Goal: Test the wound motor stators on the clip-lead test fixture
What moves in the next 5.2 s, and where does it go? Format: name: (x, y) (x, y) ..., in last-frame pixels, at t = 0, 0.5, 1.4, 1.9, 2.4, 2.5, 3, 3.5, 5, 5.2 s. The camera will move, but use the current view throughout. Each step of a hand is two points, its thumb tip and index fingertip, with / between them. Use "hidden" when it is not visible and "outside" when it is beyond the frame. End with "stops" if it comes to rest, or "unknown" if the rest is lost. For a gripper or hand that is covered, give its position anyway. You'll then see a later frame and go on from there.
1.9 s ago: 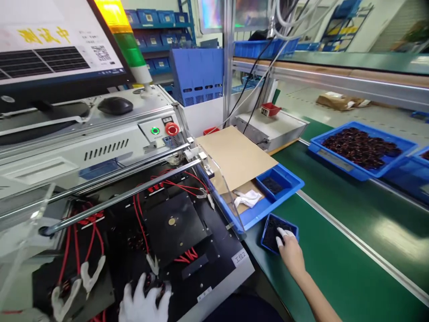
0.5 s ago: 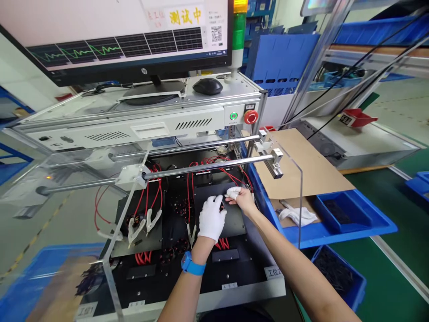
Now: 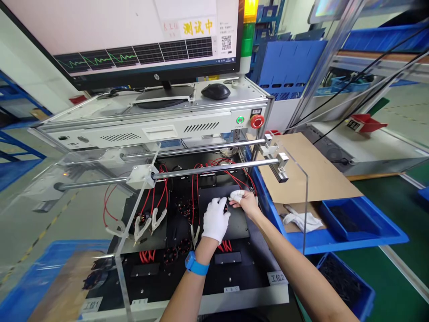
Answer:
left hand: (228, 213)/(226, 199) (227, 214)/(226, 199) (227, 213)/(225, 197) (226, 215)/(213, 193) (227, 213)/(213, 194) (227, 213)/(213, 194) (224, 214)/(215, 197) (217, 206)/(219, 201) (221, 223)/(227, 219) (225, 223)/(231, 223)
right hand: (229, 196)/(231, 196) (228, 194)/(231, 198) (234, 199)/(229, 200) (229, 201)/(228, 206) (222, 204)/(222, 205) (222, 204)/(222, 206) (223, 204)/(221, 203) (222, 205)/(221, 205) (246, 210)/(242, 196) (239, 207)/(238, 194)

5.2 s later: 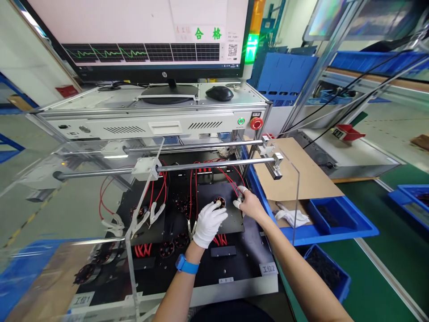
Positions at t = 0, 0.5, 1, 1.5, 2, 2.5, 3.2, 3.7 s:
white test clip with red lead: (239, 199) (234, 204) (232, 203) (228, 201) (228, 201) (228, 201) hidden hidden
white test clip with red lead: hidden hidden hidden (246, 206) (237, 204) (239, 203) stops
white test clip with red lead: (191, 230) (191, 230) (191, 230) (191, 230) (191, 230) (190, 227) (197, 221) (200, 211)
left hand: (222, 217)/(228, 217) (227, 214)/(228, 209) (226, 214)/(228, 209) (225, 214)/(226, 211) (225, 214)/(226, 211) (207, 226)/(209, 218) (201, 225)/(199, 218) (194, 206)/(186, 201)
right hand: (235, 202)/(235, 190) (228, 189)/(231, 188) (232, 188)/(234, 186) (241, 196)/(242, 190) (237, 188)/(240, 188) unknown

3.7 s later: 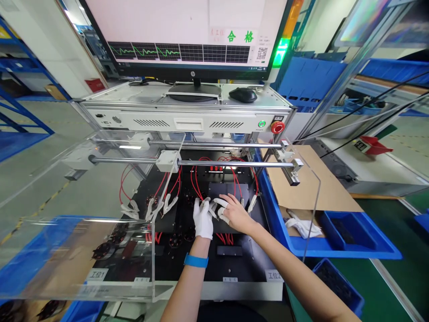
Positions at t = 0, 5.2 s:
white test clip with red lead: (153, 210) (166, 215)
left hand: (207, 202)/(199, 197) (168, 260)/(177, 252)
right hand: (224, 216)/(223, 217) (165, 198)/(176, 193)

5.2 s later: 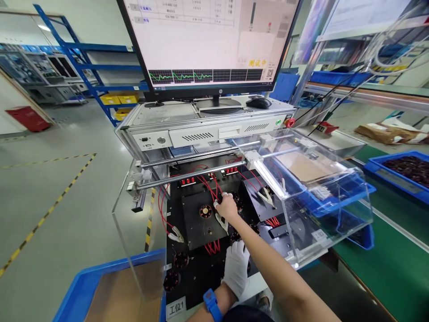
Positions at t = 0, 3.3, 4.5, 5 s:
wound motor stator: (236, 240) (207, 210) stops
white test clip with red lead: (222, 219) (231, 209) stops
left hand: (243, 257)/(246, 247) (210, 202)/(208, 202) (210, 217)/(208, 203) (210, 216)/(208, 202)
right hand: (216, 203)/(222, 196) (235, 229)/(239, 230) (210, 197)/(211, 197) (208, 199)/(210, 199)

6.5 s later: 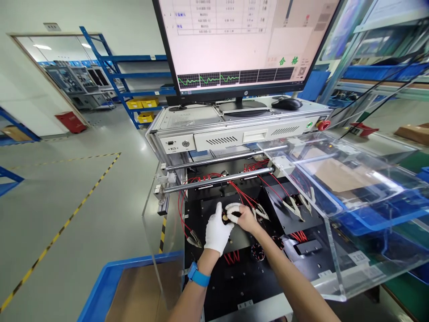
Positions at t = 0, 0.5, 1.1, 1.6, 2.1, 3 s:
white test clip with red lead: (253, 217) (253, 217) (253, 217) (253, 217) (253, 217) (241, 215)
left hand: (230, 223)/(219, 203) (229, 225)/(219, 206) (222, 223)/(222, 224) (220, 226)/(221, 225) (215, 223)/(216, 221) (237, 228)/(240, 228)
right hand: (228, 214)/(227, 214) (233, 223)/(223, 214) (237, 224)/(236, 215) (234, 238)/(230, 238) (240, 225)/(239, 228) (239, 203)/(241, 195)

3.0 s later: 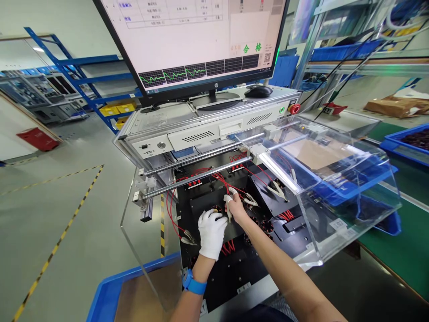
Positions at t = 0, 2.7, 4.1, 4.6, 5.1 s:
white test clip with red lead: (293, 177) (293, 177) (293, 177) (293, 177) (292, 168)
white test clip with red lead: (251, 200) hidden (230, 208) stops
white test clip with red lead: (229, 207) (224, 215) stops
white test clip with red lead: (188, 239) (192, 238) (194, 227) hidden hidden
clear acrylic sliding safety cover: (318, 177) (318, 177) (318, 177) (244, 188) (210, 178)
left hand: (226, 221)/(229, 220) (190, 234)/(188, 227) (198, 226)/(186, 219) (256, 212)/(240, 197) unknown

